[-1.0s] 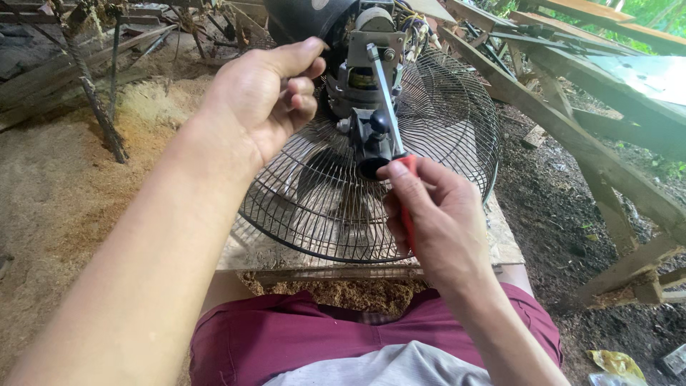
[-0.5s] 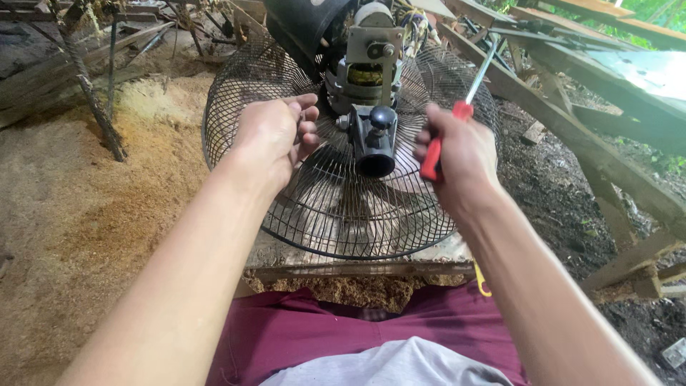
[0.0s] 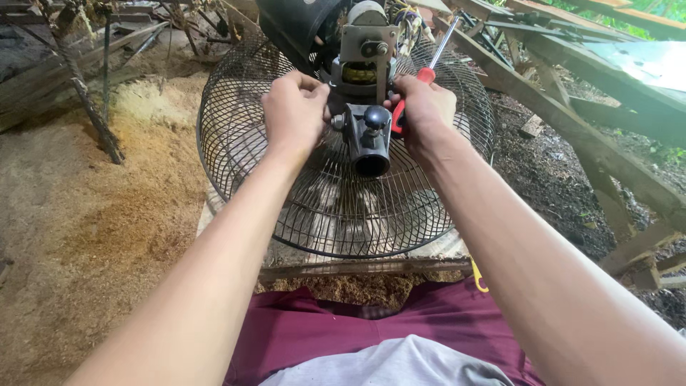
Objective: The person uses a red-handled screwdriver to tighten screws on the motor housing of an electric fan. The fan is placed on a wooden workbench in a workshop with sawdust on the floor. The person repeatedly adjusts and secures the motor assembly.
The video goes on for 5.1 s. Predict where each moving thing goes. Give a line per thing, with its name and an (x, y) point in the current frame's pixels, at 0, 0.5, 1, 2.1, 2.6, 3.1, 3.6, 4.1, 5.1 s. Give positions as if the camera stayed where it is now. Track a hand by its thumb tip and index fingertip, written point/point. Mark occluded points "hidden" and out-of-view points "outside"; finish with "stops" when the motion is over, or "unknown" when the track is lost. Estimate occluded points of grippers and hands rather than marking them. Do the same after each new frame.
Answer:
red-handled screwdriver: (426, 75) (424, 73) (425, 83) (418, 87) (424, 90) (419, 88) (418, 87) (427, 91) (427, 91)
left hand: (325, 91)/(324, 95) (332, 91)/(327, 97) (322, 87)/(325, 103) (320, 85)/(328, 92) (310, 87)/(322, 97) (316, 83)/(321, 93) (327, 80)/(328, 94) (323, 84)/(330, 102) (314, 83)/(324, 92)
right hand: (397, 81)/(395, 84) (393, 84)/(392, 84) (395, 83)/(393, 92) (389, 86)/(391, 100) (398, 93)/(394, 103) (389, 85)/(390, 101) (390, 90)/(394, 100) (395, 96)/(391, 100) (399, 102)/(394, 101)

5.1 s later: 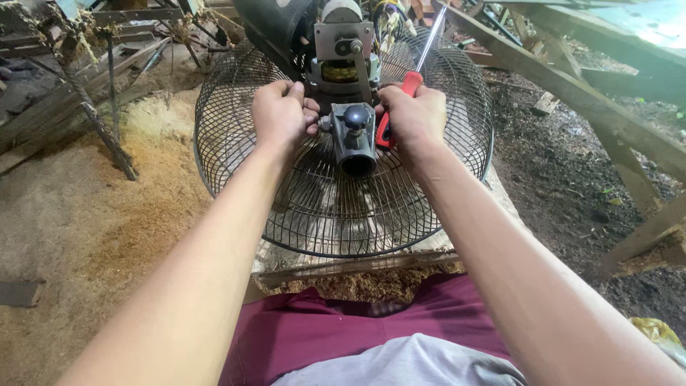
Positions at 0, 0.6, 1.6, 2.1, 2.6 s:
red-handled screwdriver: (413, 80) (406, 80) (389, 91) (387, 92) (385, 94)
left hand: (298, 83)/(310, 92) (301, 89)/(311, 97) (307, 72)/(318, 81) (309, 83)/(314, 83) (314, 83)/(327, 91)
right hand: (384, 94)/(380, 94) (377, 95)/(377, 86) (391, 53)/(380, 72) (384, 58)/(376, 74) (387, 59)/(376, 72)

